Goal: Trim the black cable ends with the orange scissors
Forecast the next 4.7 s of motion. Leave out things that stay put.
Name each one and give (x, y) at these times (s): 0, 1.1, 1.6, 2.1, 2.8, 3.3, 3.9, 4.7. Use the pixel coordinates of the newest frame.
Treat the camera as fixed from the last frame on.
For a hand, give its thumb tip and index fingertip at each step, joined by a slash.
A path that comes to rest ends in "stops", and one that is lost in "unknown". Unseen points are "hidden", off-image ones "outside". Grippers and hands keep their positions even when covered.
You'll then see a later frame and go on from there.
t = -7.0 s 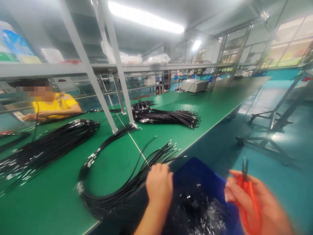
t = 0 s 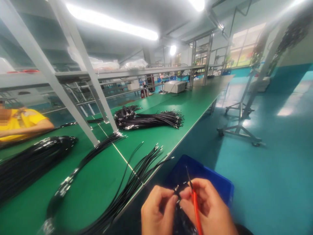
orange-handled scissors: hidden (196, 212) (195, 213) (203, 216) (198, 202) (204, 219) (198, 217) (192, 199)
black cable: (177, 192) (170, 193) (172, 198) (173, 196) (181, 201) (174, 196) (175, 198) (176, 203)
left hand: (195, 194)/(197, 201) (191, 194)/(189, 201) (194, 201)/(192, 206) (197, 201)/(193, 203) (200, 201)/(204, 210) (197, 198)/(191, 204) (199, 201)/(191, 206) (199, 204)/(196, 210)

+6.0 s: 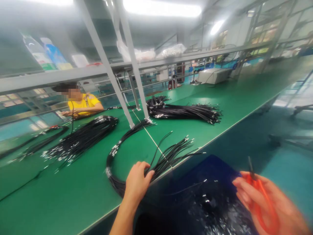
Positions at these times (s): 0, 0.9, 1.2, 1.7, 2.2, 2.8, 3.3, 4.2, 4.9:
orange-handled scissors: (259, 195) (253, 194) (248, 192) (239, 193) (244, 193) (237, 187) (236, 193) (234, 194) (227, 193)
black cable: (188, 155) (188, 155) (178, 166) (179, 165) (181, 165) (190, 158) (194, 159) (192, 155) (187, 157)
left hand: (171, 171)/(172, 169) (183, 173)/(183, 172) (183, 171)/(184, 172) (182, 179)/(191, 163) (191, 168)/(193, 169) (204, 162)/(208, 158) (235, 194)/(235, 200) (245, 204)/(231, 205) (231, 183)/(229, 190)
right hand: (264, 182)/(263, 176) (255, 181)/(258, 175) (253, 181)/(255, 175) (245, 180)/(247, 176) (249, 178)/(251, 174) (246, 174)/(248, 173) (244, 192)/(254, 181) (242, 187)/(251, 182) (237, 188)/(240, 182)

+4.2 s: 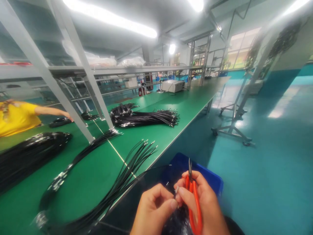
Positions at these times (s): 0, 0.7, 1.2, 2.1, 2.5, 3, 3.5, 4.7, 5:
orange-handled scissors: (193, 195) (187, 197) (185, 193) (185, 191) (189, 193) (189, 192) (186, 201) (186, 195) (185, 195)
black cable: (152, 169) (145, 173) (143, 174) (145, 173) (144, 174) (146, 172) (145, 173) (164, 195) (164, 194)
left hand: (201, 200)/(192, 206) (189, 186)/(189, 193) (186, 188)/(186, 181) (189, 192)/(184, 199) (191, 192)/(187, 199) (189, 196)/(186, 201) (190, 192)/(185, 199) (187, 192)/(194, 183) (191, 199)/(197, 196)
right hand: (197, 186)/(205, 178) (194, 188)/(197, 182) (194, 184)/(195, 178) (189, 179)/(195, 173) (191, 182)/(202, 174) (195, 183)/(198, 180) (187, 186)/(196, 185) (187, 191)/(195, 183) (188, 191)/(196, 186)

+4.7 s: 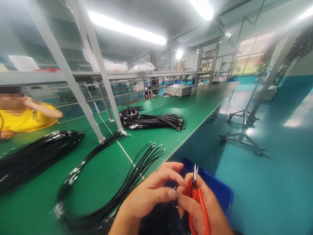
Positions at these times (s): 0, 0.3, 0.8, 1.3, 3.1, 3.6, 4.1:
orange-handled scissors: (197, 198) (196, 198) (198, 197) (200, 195) hidden (186, 210) (199, 202)
black cable: (175, 196) (175, 194) (173, 193) (178, 190) (156, 170) stops
left hand: (198, 194)/(205, 186) (202, 201)/(208, 199) (193, 186)/(195, 188) (192, 189)/(200, 189) (192, 191)/(193, 194) (192, 192)/(193, 197) (195, 191)/(195, 199)
right hand: (198, 193)/(205, 187) (199, 193)/(205, 190) (200, 191)/(207, 186) (203, 186)/(212, 183) unknown

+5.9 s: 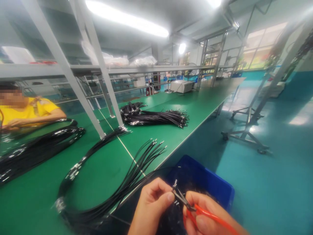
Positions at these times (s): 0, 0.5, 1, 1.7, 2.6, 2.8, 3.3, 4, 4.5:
orange-handled scissors: hidden hidden (205, 200) (206, 211) (195, 214) (205, 206) (213, 193) (214, 191) (205, 191)
black cable: hidden hidden hidden hidden hidden hidden hidden (155, 148) (170, 160)
left hand: (196, 194)/(193, 198) (196, 193)/(190, 198) (195, 192)/(192, 199) (195, 190)/(190, 194) (196, 192)/(190, 197) (188, 186)/(184, 191) (168, 182)/(171, 179) (163, 169)/(168, 164) (187, 169)/(187, 159)

